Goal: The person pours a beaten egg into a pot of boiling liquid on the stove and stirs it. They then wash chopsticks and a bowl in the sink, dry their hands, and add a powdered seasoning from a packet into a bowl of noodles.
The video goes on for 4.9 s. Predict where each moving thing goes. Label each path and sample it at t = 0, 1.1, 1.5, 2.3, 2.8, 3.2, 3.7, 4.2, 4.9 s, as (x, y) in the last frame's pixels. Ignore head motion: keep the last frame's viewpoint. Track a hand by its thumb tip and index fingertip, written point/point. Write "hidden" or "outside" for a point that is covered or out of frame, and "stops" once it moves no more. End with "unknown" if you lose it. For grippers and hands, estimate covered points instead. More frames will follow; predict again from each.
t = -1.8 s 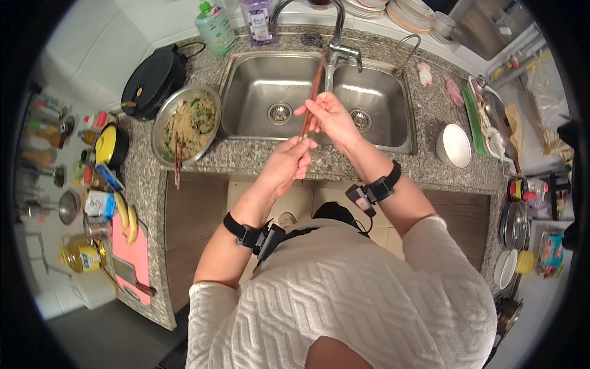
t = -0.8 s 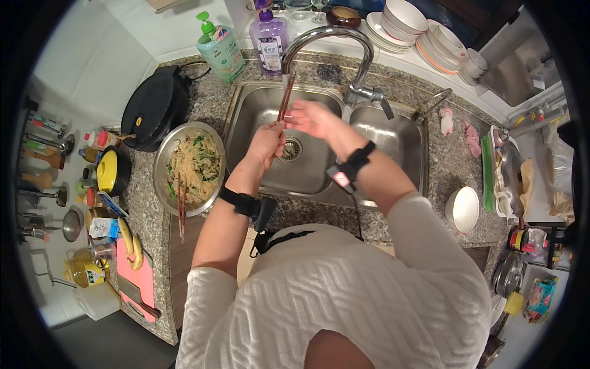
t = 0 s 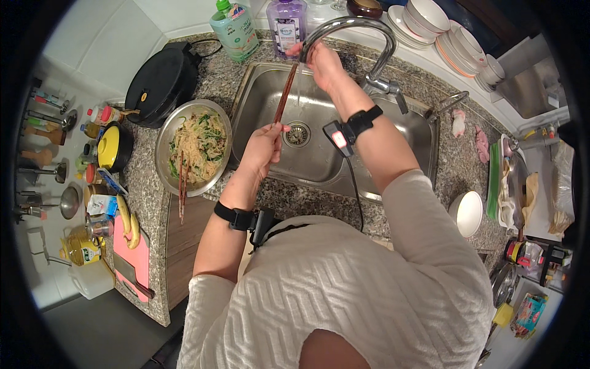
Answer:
pair of brown wooden chopsticks: (285, 96) (305, 117) (307, 122) (313, 106) (300, 102) (305, 100) (301, 102) (313, 94) (299, 107)
left hand: (278, 122)/(290, 130) (285, 149)/(290, 133) (291, 137)/(302, 149) (298, 123)/(301, 130) (291, 80)/(300, 86) (302, 78)/(313, 85) (286, 69)/(301, 83) (307, 88)/(298, 80) (297, 120)/(293, 120)
right hand: (311, 41)/(290, 48) (312, 97)/(306, 98) (324, 80)/(324, 84) (324, 79)/(316, 84) (304, 89)/(293, 85) (310, 85)/(298, 88) (300, 93)/(290, 92) (313, 83)/(311, 82) (300, 93)/(296, 92)

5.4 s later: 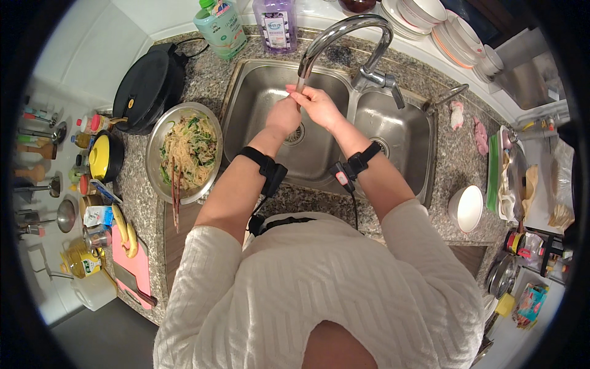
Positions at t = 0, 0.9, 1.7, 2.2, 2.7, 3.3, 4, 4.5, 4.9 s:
pair of brown wooden chopsticks: (297, 98) (295, 103) (296, 101) (267, 42) outside hidden hidden hidden hidden
left hand: (296, 108)/(294, 106) (304, 106)/(306, 103) (300, 95)/(295, 95) (267, 33)/(262, 31) outside unknown
right hand: (294, 93)/(287, 87) (290, 95)/(286, 90) (298, 88)/(296, 80) (334, 131)/(328, 124) (346, 149)/(341, 142) (358, 152)/(355, 146) (351, 161)/(349, 152) (440, 173)/(446, 170) (452, 205)/(467, 197)

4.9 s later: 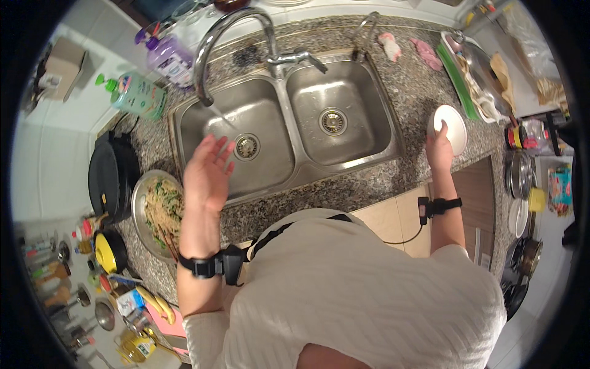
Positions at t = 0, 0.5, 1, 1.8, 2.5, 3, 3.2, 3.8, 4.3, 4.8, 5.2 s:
white bowl with red rim: (449, 130) (331, 106) (210, 123) (220, 131) (221, 130) (209, 128) (214, 126) (215, 123) (217, 128) (221, 128) (220, 132)
left hand: (207, 139)/(215, 132) (240, 141)/(250, 140) (200, 129)/(195, 122) (214, 140)/(202, 134) (216, 137)/(202, 133) (225, 129)/(189, 137) (205, 134)/(192, 134) (204, 136)/(193, 123) (210, 136)/(202, 124) (205, 140)/(200, 131) (219, 148)/(221, 140)
right hand: (430, 135)/(441, 120) (335, 139)/(331, 132) (227, 155)/(219, 146) (235, 160)/(228, 151) (229, 162)/(224, 154) (218, 148)/(212, 147) (223, 154)/(219, 151) (230, 156)/(230, 153) (224, 159)/(222, 148) (230, 155)/(225, 153) (236, 143)/(233, 135)

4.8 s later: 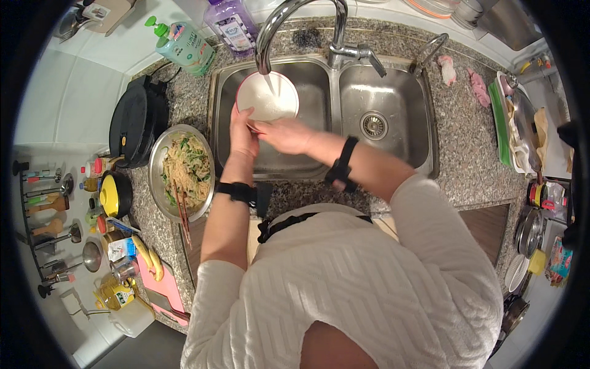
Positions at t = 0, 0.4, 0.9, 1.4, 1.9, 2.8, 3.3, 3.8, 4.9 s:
white bowl with red rim: (267, 101) (264, 104) (279, 109) (284, 100) (276, 100) (273, 106) (271, 108) (267, 103) (264, 112)
left hand: (247, 108)/(243, 98) (258, 119)/(261, 112) (270, 107)/(267, 106) (272, 104)/(270, 100) (256, 102)/(266, 100) (252, 105)/(254, 100) (248, 106)/(253, 105) (244, 103)/(247, 103) (250, 120)/(257, 114)
right hand: (268, 130)/(263, 126) (278, 120)/(276, 111) (302, 106)/(293, 80) (307, 97)/(302, 75) (284, 102)/(286, 84) (288, 122)/(279, 112) (279, 117)/(274, 109) (276, 135)/(272, 127) (281, 128)/(285, 123)

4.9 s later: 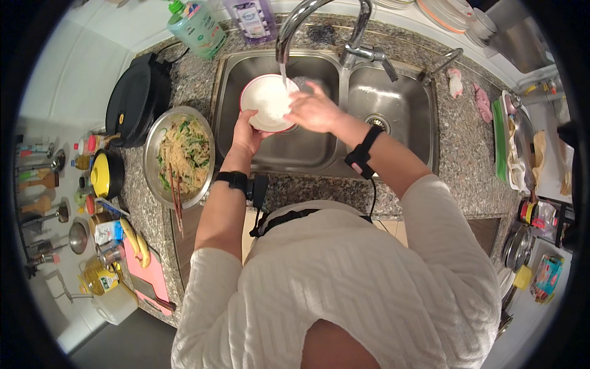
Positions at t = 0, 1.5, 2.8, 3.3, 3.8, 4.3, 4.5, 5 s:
white bowl with red rim: (270, 102) (278, 86) (273, 101) (279, 92) (281, 97) (286, 99) (287, 101) (281, 97)
left hand: (256, 109)/(262, 104) (276, 101)/(277, 93) (257, 102)/(257, 97) (258, 100)/(260, 97) (252, 96)/(274, 98) (255, 94)/(275, 96) (261, 93)/(278, 95) (265, 102)/(273, 100)
right hand: (287, 120)/(291, 115) (295, 99)/(291, 90) (275, 130)/(271, 121) (279, 125)/(279, 122) (287, 128)/(289, 128) (286, 116)/(285, 116) (272, 103)/(270, 106) (298, 100)/(299, 88)

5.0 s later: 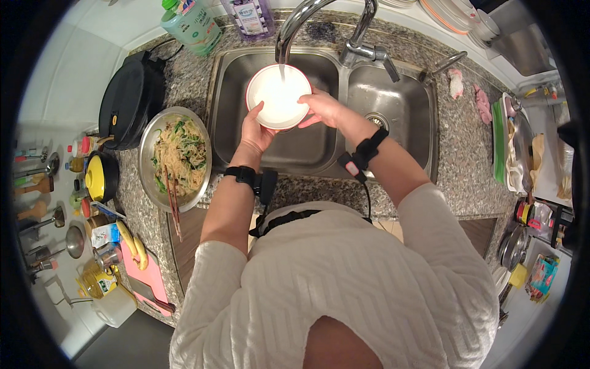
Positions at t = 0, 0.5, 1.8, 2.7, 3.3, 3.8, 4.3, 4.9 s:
white bowl with red rim: (278, 96) (296, 116) (277, 100) (274, 87) (287, 102) (286, 102) (279, 100) (281, 110)
left hand: (262, 102)/(271, 99) (284, 100)/(284, 92) (266, 101)/(263, 89) (269, 105)/(269, 94) (260, 97)/(270, 99) (265, 100)/(265, 98) (255, 102)/(264, 101) (256, 101)/(254, 98)
right hand: (297, 100)/(298, 86) (307, 105)/(303, 89) (287, 91)/(283, 84) (292, 93)/(298, 91) (287, 109)/(283, 104) (282, 102)/(279, 100) (297, 100)/(296, 92) (300, 110)/(297, 121)

